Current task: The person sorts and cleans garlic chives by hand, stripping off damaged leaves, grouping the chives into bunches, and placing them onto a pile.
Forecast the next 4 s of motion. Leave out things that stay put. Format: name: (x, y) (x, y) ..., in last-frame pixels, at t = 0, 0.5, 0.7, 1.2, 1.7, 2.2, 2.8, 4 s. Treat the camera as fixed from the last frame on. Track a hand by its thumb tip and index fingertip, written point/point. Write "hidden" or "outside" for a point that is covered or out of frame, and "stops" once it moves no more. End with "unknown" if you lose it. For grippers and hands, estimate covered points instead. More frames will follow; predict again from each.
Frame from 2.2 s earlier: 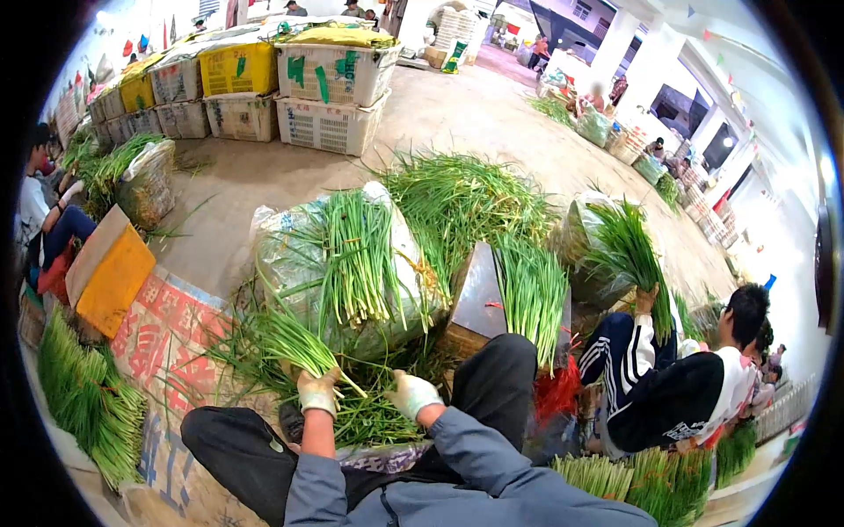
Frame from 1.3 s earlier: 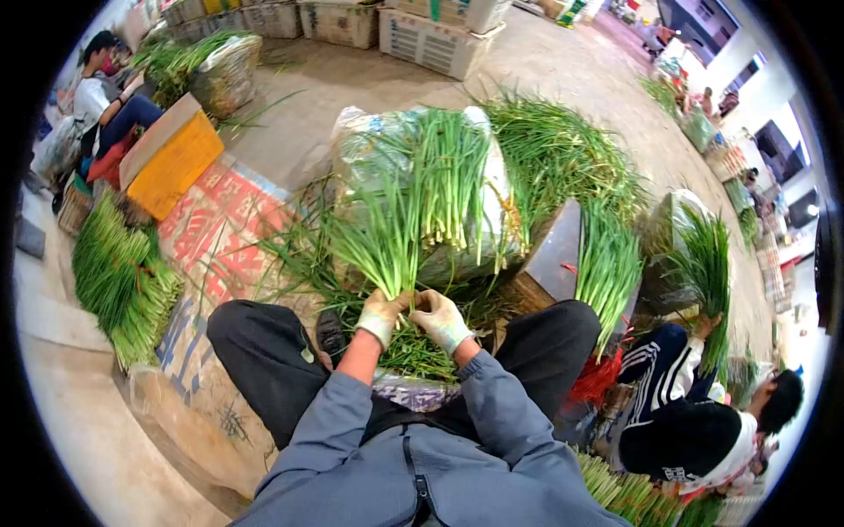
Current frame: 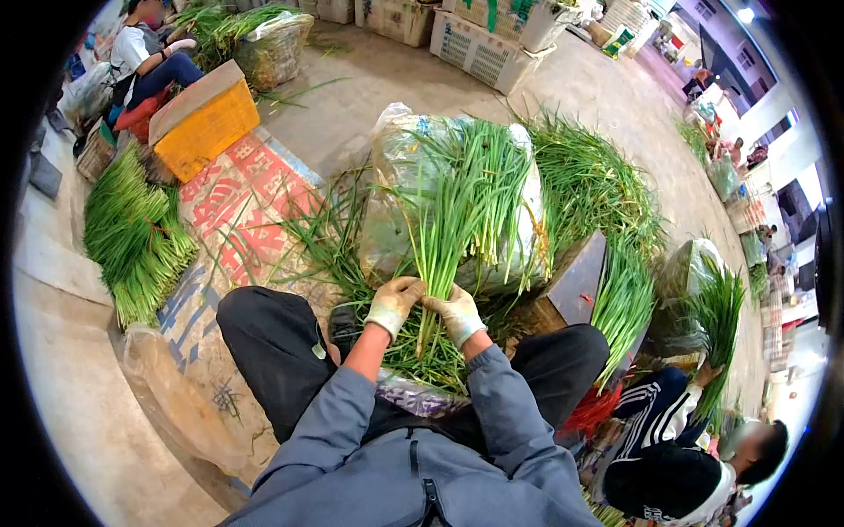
bunch of garlic chives: (439, 253) (439, 260) (444, 258) (442, 256) (401, 255) (339, 204) (354, 236) (333, 217)
left hand: (422, 283)/(418, 282) (419, 286)/(421, 287) (409, 281)/(413, 281) (403, 284)/(407, 283) (408, 271)/(421, 284) (351, 197)/(363, 204) (368, 222)/(376, 231) (373, 231)/(384, 223)
right hand: (424, 300)/(428, 285) (425, 305)/(428, 289) (429, 303)/(433, 289) (431, 292)/(430, 288) (410, 307)/(407, 309) (444, 345)/(439, 351) (403, 311)/(409, 309) (447, 309)/(454, 290)

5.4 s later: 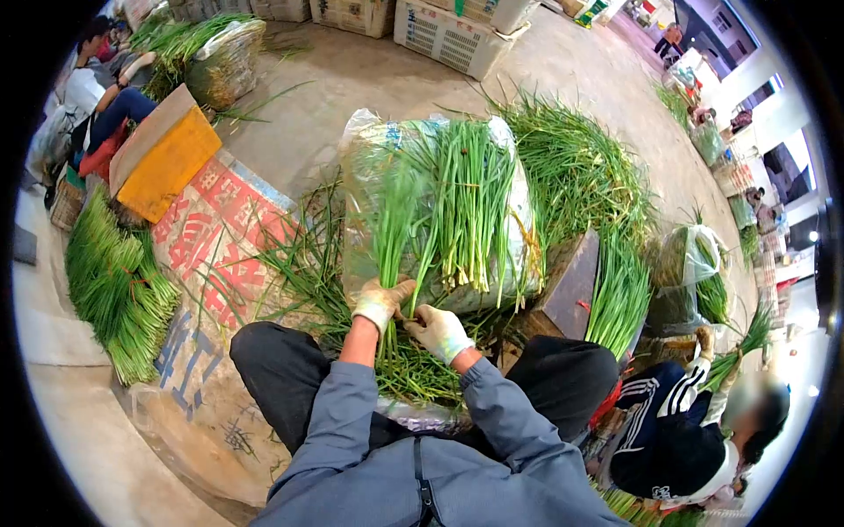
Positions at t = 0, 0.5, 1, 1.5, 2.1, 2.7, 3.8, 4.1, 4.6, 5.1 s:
bunch of garlic chives: (390, 250) (380, 268) (356, 269) (327, 276) (353, 256) (329, 247) (373, 263) (377, 264) (411, 248) (370, 254)
single garlic chive stalk: (425, 263) (416, 277) (400, 298) (453, 286) hidden hidden hidden hidden hidden hidden
left hand: (411, 284)/(405, 281) (403, 301)/(402, 293) (391, 308)/(382, 291) (366, 303)/(353, 297) (388, 289)/(385, 293) (368, 271)/(367, 273) (405, 293)/(402, 301) (401, 299)/(400, 297) (415, 296)/(404, 289) (390, 281)/(384, 282)
right hand: (406, 324)/(418, 321) (418, 320)/(416, 324) (422, 343)/(428, 341) (433, 319)/(431, 320) (409, 368)/(419, 364) (421, 319)/(420, 321) (440, 357)/(443, 346) (423, 304)/(421, 302) (419, 334)/(424, 333) (435, 333)/(429, 333)

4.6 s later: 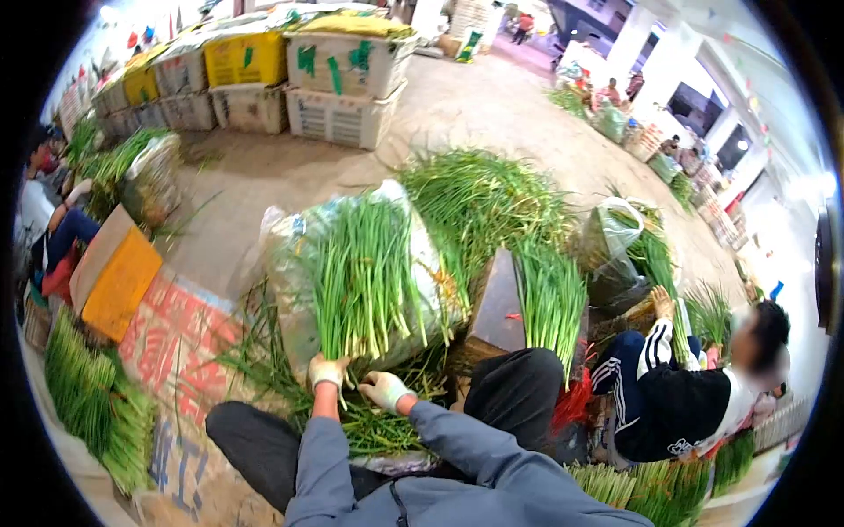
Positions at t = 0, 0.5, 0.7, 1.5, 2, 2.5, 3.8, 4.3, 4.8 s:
bunch of garlic chives: (331, 316) (297, 329) (287, 330) (234, 357) (287, 339) (271, 341) (343, 323) (248, 349) (327, 323)
left hand: (346, 356)/(337, 353) (320, 348)/(317, 351) (312, 354)/(296, 354) (266, 359)/(264, 353) (326, 366)/(321, 357) (301, 357)/(295, 337) (375, 368)/(367, 356) (283, 358)/(271, 333) (362, 356)/(356, 353)
right hand: (358, 387)/(364, 386) (361, 377)/(359, 380) (383, 392)/(381, 401) (391, 445)/(396, 434) (353, 385)/(359, 392) (372, 364)/(390, 364) (376, 381)/(380, 389) (391, 404)/(399, 399) (370, 385)/(377, 387)

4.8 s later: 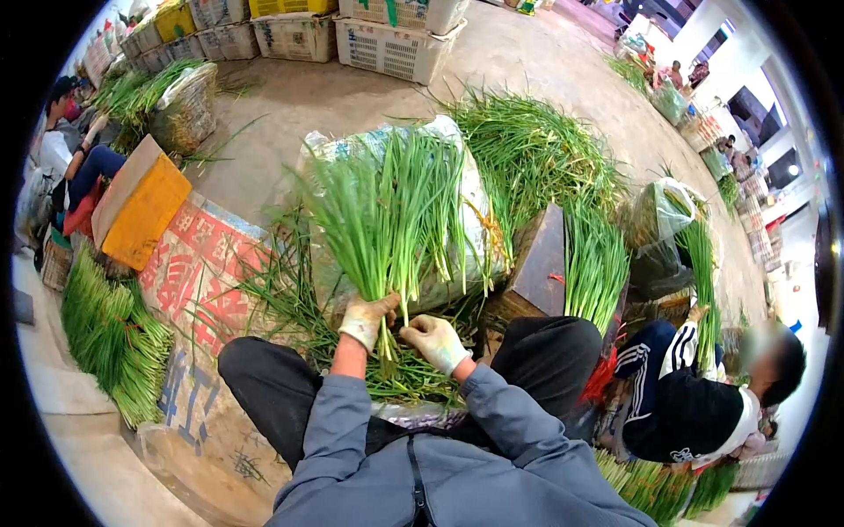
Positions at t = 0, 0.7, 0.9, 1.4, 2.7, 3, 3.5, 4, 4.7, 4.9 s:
bunch of garlic chives: (364, 257) (354, 265) (367, 263) (384, 264) (311, 254) (345, 260) (372, 262) (373, 268) (318, 267) (326, 270)
left hand: (398, 298)/(392, 293) (389, 300)/(384, 296) (395, 307)/(394, 295) (406, 309)/(400, 297) (365, 287)/(355, 270) (387, 287)/(382, 284) (403, 308)/(398, 296) (394, 302)/(398, 305) (360, 289)/(360, 274) (363, 295)/(364, 280)
right hand: (403, 330)/(409, 334) (427, 303)/(421, 305) (407, 312)/(401, 320) (405, 320)/(406, 325) (445, 270)/(460, 264) (430, 301)/(425, 302) (415, 306)/(416, 305) (409, 309)/(409, 304) (439, 346)/(443, 334) (425, 320)/(426, 314)

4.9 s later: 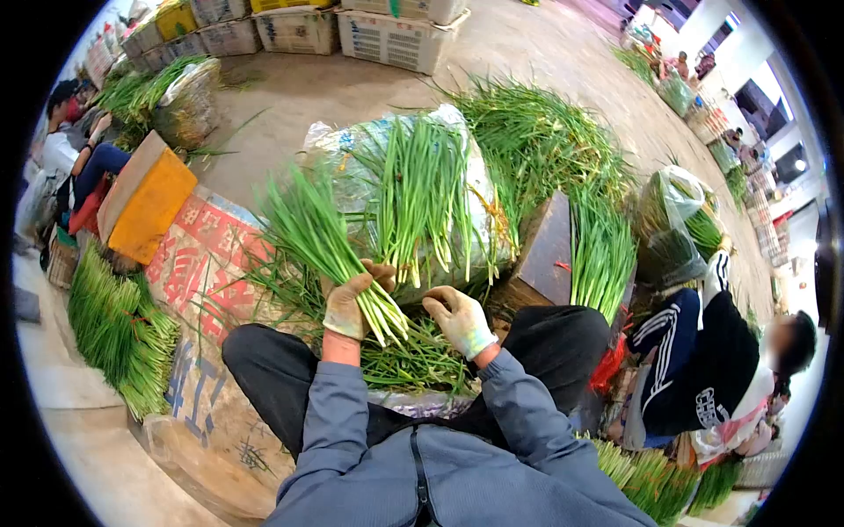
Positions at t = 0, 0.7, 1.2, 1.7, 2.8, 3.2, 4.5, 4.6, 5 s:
bunch of garlic chives: (330, 253) (358, 247) (387, 241) (411, 250) (370, 281) (524, 208) (616, 264) (614, 268) (611, 271)
left hand: (366, 277)/(368, 263) (393, 293)/(386, 267) (418, 282)/(414, 272) (433, 307)/(429, 295) (422, 312)/(426, 305) (497, 286)/(490, 254) (556, 260)/(540, 241) (551, 262)/(534, 243) (497, 258)/(481, 242)
right hand: (429, 303)/(430, 297) (450, 256)/(453, 257) (440, 296)/(438, 301) (439, 320)/(437, 315) (473, 357)/(477, 347) (503, 279)/(530, 236) (611, 270)/(626, 271) (608, 272)/(627, 273) (624, 296)/(626, 295)

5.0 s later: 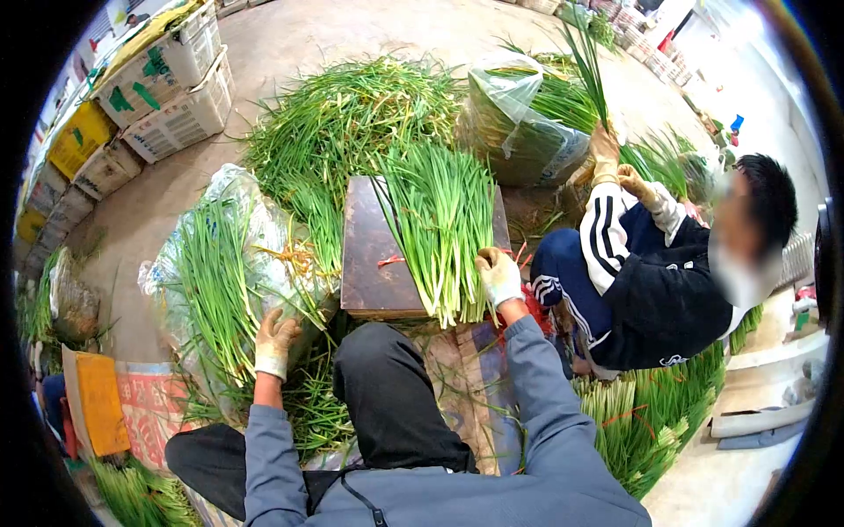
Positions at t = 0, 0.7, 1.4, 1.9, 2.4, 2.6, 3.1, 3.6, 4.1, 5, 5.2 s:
withered yellow chive leaf: hidden hidden hidden (435, 137) (416, 110) (405, 94) (332, 85) (257, 159) hidden hidden hidden
left hand: (291, 322)/(279, 308) (280, 337)/(269, 324) (285, 343)/(277, 330) (295, 342)/(286, 327) (312, 327)/(304, 311) (322, 319)/(315, 302) (305, 309)/(292, 293) (280, 285)/(281, 274) (306, 375)/(316, 375) (259, 370)/(268, 361) (258, 367)/(265, 357)
right hand: (475, 258)/(479, 252) (461, 159)/(459, 157) (438, 175)/(438, 177) (446, 132)/(445, 135) (439, 85)/(438, 85) (430, 59)/(427, 62) (337, 5)/(336, 11) (214, 51)/(214, 65) (303, 42)/(318, 28) (452, 212)/(453, 210) (462, 182)/(462, 180)

